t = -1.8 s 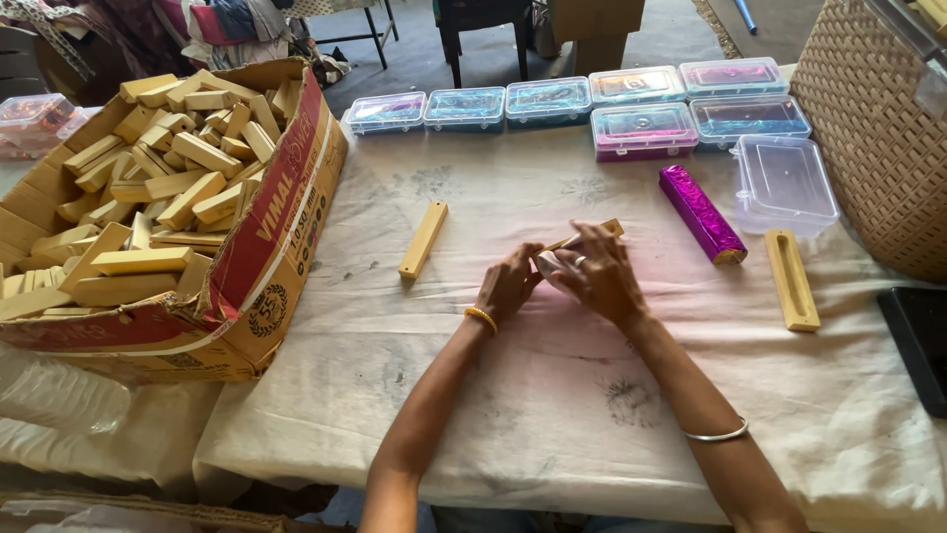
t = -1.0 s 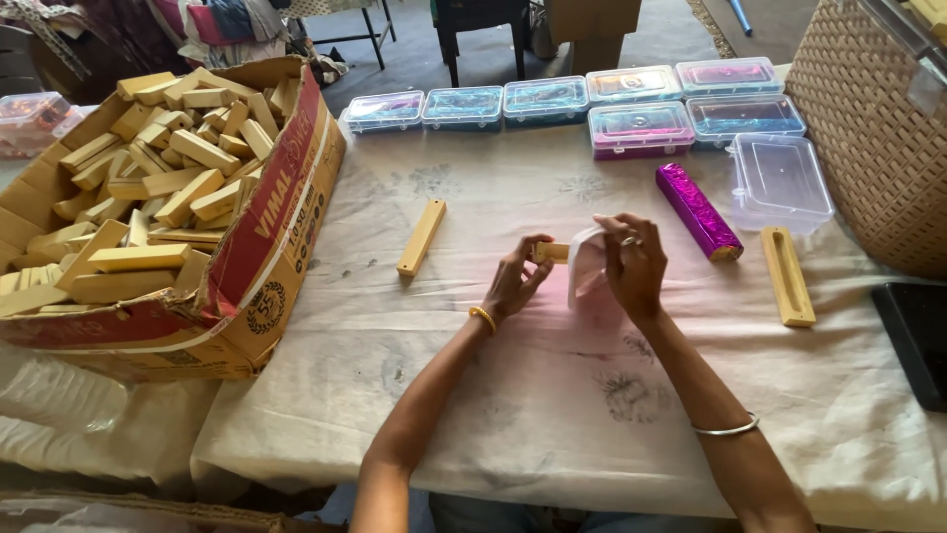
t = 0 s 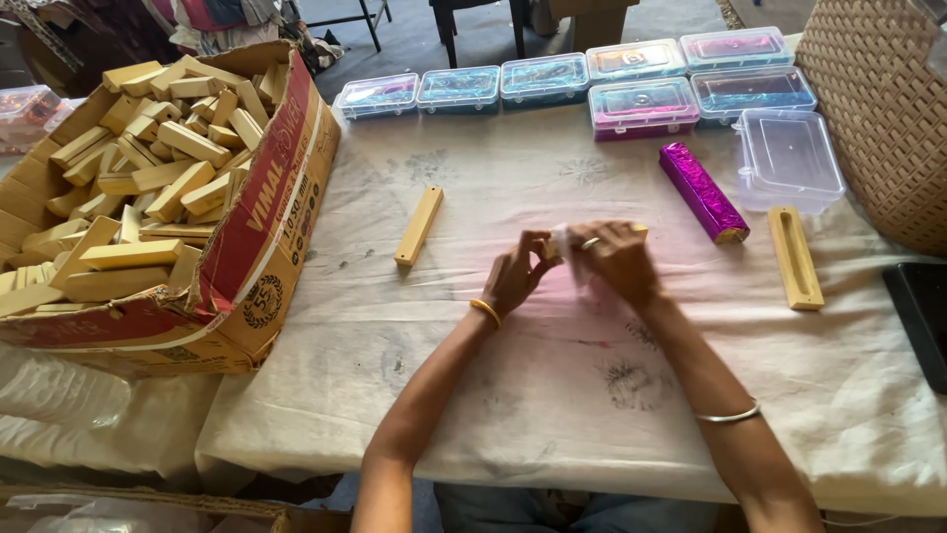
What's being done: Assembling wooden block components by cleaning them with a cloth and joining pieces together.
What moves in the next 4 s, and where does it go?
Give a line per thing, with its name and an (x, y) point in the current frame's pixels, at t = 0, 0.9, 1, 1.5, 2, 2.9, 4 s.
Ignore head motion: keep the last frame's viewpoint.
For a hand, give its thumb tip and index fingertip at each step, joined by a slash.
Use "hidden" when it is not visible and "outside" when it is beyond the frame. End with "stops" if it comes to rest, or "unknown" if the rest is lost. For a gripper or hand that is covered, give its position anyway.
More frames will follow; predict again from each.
slotted wooden block: (592, 241) (577, 231) (578, 231) (573, 232) (572, 237) (590, 243) (588, 231)
small white cloth: (571, 252) (552, 224) (530, 231) (591, 227) (584, 232) (609, 232) (589, 231)
left hand: (558, 258)/(544, 234) (545, 245)/(522, 208) (542, 246)/(514, 201) (542, 244)/(527, 210) (546, 253)/(524, 210) outside (548, 242)/(543, 232)
right hand: (583, 238)/(583, 223) (555, 232)/(540, 217) (538, 242)/(531, 219) (594, 233)/(598, 219) (585, 235)/(587, 217) (625, 235)/(619, 221) (582, 238)/(596, 220)

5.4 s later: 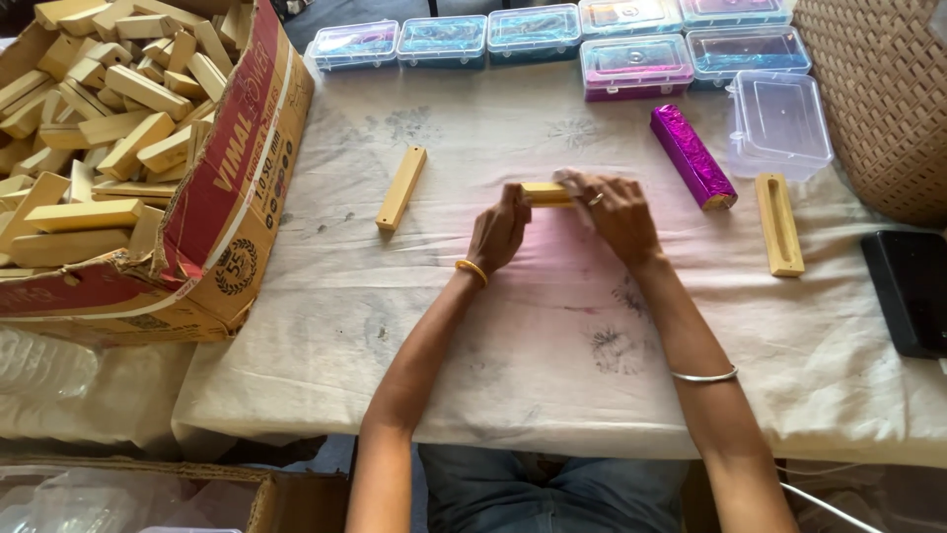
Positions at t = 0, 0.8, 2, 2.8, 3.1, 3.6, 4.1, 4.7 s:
small white cloth: (577, 192) (572, 187) (558, 195) (555, 195) (594, 190) (554, 187) (596, 185) (604, 183)
left hand: (528, 202)/(524, 198) (540, 215)/(531, 200) (535, 210)/(538, 203) (521, 192)/(529, 179) (516, 188)/(515, 180) (533, 215)/(528, 173) (539, 223)/(537, 177) (539, 220)/(534, 181)
right hand: (578, 197)/(572, 173) (558, 206)/(542, 189) (536, 216)/(538, 191) (533, 210)/(528, 179) (594, 187)/(587, 177) (539, 211)/(527, 195) (581, 197)/(585, 188) (593, 205)/(592, 179)

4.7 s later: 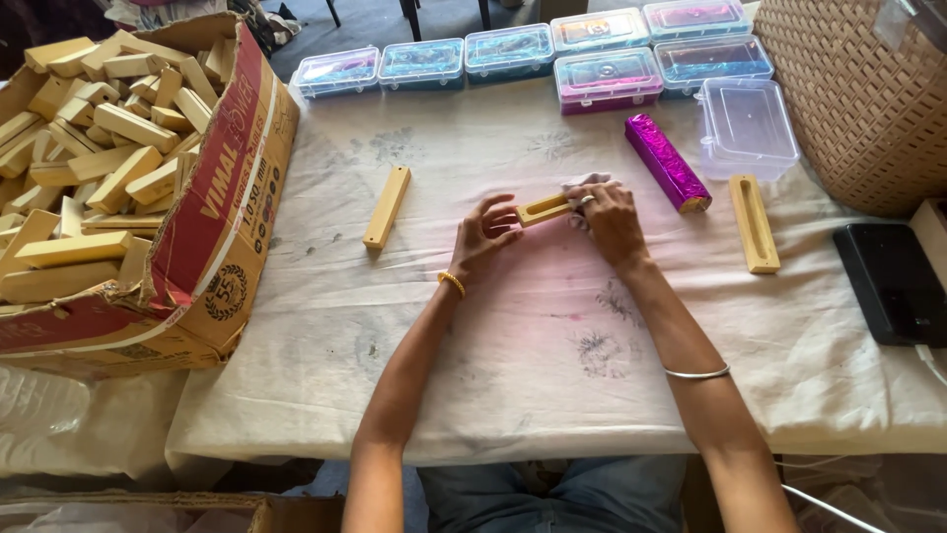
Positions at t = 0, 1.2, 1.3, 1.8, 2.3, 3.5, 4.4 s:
slotted wooden block: (559, 204) (556, 204) (557, 204) (564, 209) (550, 211) (546, 213) (540, 212)
small white cloth: (584, 192) (544, 203) (536, 205) (589, 197) (520, 218) (560, 203) (553, 192)
left hand: (523, 232)/(516, 194) (525, 229)/(521, 201) (522, 230)/(518, 201) (533, 238)/(531, 207) (528, 233)/(507, 187) (533, 235)/(524, 204) (519, 220)/(520, 203)
right hand: (576, 215)/(572, 190) (532, 220)/(535, 211) (547, 207)/(546, 196) (592, 199)/(595, 178) (526, 227)/(520, 202) (565, 202)/(561, 184) (562, 203)/(562, 181)

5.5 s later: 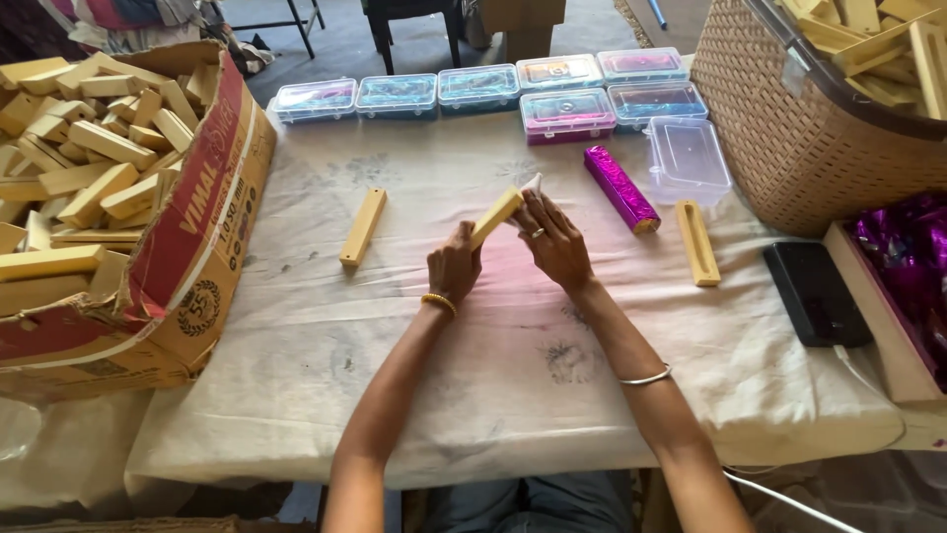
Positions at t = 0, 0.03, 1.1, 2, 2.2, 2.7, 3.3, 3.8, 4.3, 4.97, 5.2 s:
slotted wooden block: (493, 219) (492, 217) (505, 239) (504, 256) (518, 257) (530, 269) (522, 255) (522, 249) (519, 242) stops
small white cloth: (531, 190) (531, 188) (525, 220) (534, 238) (545, 234) (552, 231) (552, 247) (522, 242) (542, 227) (532, 223) (542, 216)
left hand: (479, 236)/(474, 226) (479, 236)/(473, 228) (482, 249)/(482, 233) (496, 261)/(499, 250) (520, 272)/(525, 269) (529, 277)/(540, 278) (505, 265)/(507, 240) (500, 258)/(494, 237) (495, 256)/(486, 229) (496, 260)/(485, 217) (493, 257)/(485, 217)
right hand: (521, 231)/(519, 200) (522, 230)/(520, 200) (529, 225)/(534, 205) (542, 214)/(538, 233) (555, 211)/(550, 227) (571, 206)/(549, 223) (556, 214)/(555, 219) (493, 249)/(499, 243) (539, 245)/(532, 217) (535, 234)/(523, 219) (534, 228)/(527, 213)

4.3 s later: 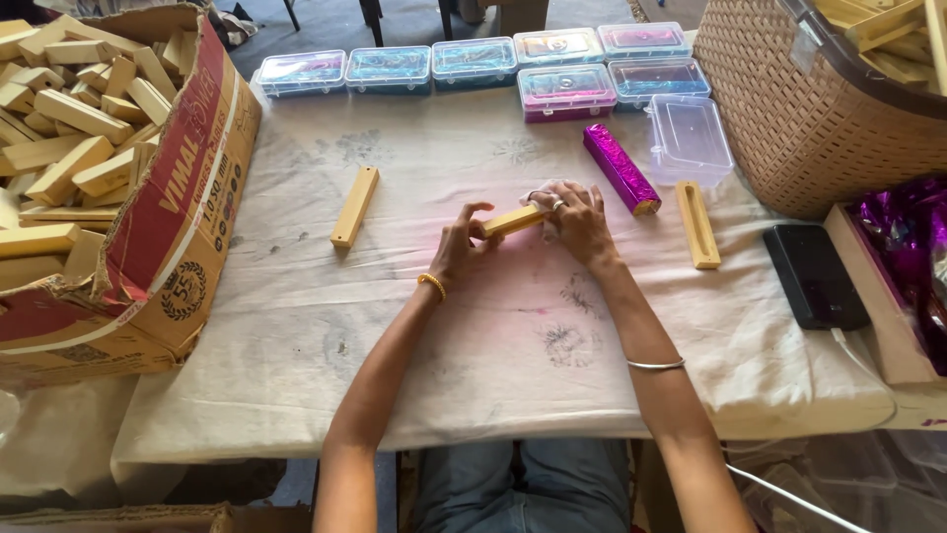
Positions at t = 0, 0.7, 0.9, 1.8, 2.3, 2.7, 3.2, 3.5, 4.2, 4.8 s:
small white cloth: (545, 204) (534, 200) (545, 193) (528, 201) (527, 202) (510, 211) (546, 204) (516, 211) (509, 217) (511, 223)
left hand: (496, 234)/(487, 206) (497, 237)/(487, 193) (494, 235)/(487, 193) (498, 236)/(479, 187) (502, 236)/(479, 186) (501, 236)/(490, 199) (487, 225)/(490, 210) (489, 223)/(487, 219) (489, 229)/(489, 219) (496, 229)/(503, 217)
right hand: (541, 222)/(535, 193) (537, 212)/(525, 195) (536, 205)/(529, 190) (529, 213)/(514, 194) (531, 209)/(519, 194) (512, 217)/(502, 208) (549, 199)/(540, 193) (489, 226)/(486, 211) (484, 232)/(486, 209) (497, 221)/(498, 226)

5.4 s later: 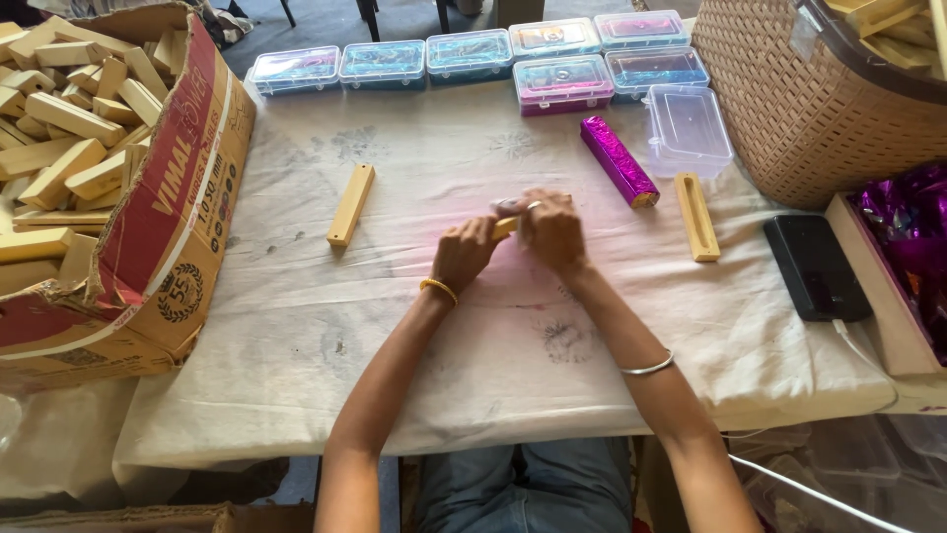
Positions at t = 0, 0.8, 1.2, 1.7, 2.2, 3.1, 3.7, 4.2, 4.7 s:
slotted wooden block: (515, 224) (513, 208) (522, 214) (521, 219) (524, 214) (515, 216) (535, 236) (512, 210) (514, 211)
small white cloth: (511, 209) (479, 206) (542, 200) (495, 218) (498, 217) (490, 213) (538, 202) (523, 197) (539, 195)
left hand: (505, 233)/(496, 216) (482, 218)/(472, 188) (482, 215)/(477, 191) (485, 219)/(488, 197) (483, 217)/(479, 190) (479, 218)/(476, 196) (494, 242)/(520, 232) (501, 221)/(495, 214) (471, 204)/(489, 211)
right hand: (522, 203)/(526, 208) (482, 229)/(477, 202) (543, 205)/(544, 195) (502, 225)/(496, 214) (490, 227)/(487, 207) (505, 221)/(495, 204) (560, 204)/(548, 194) (536, 196)/(532, 189) (537, 202)/(525, 185)

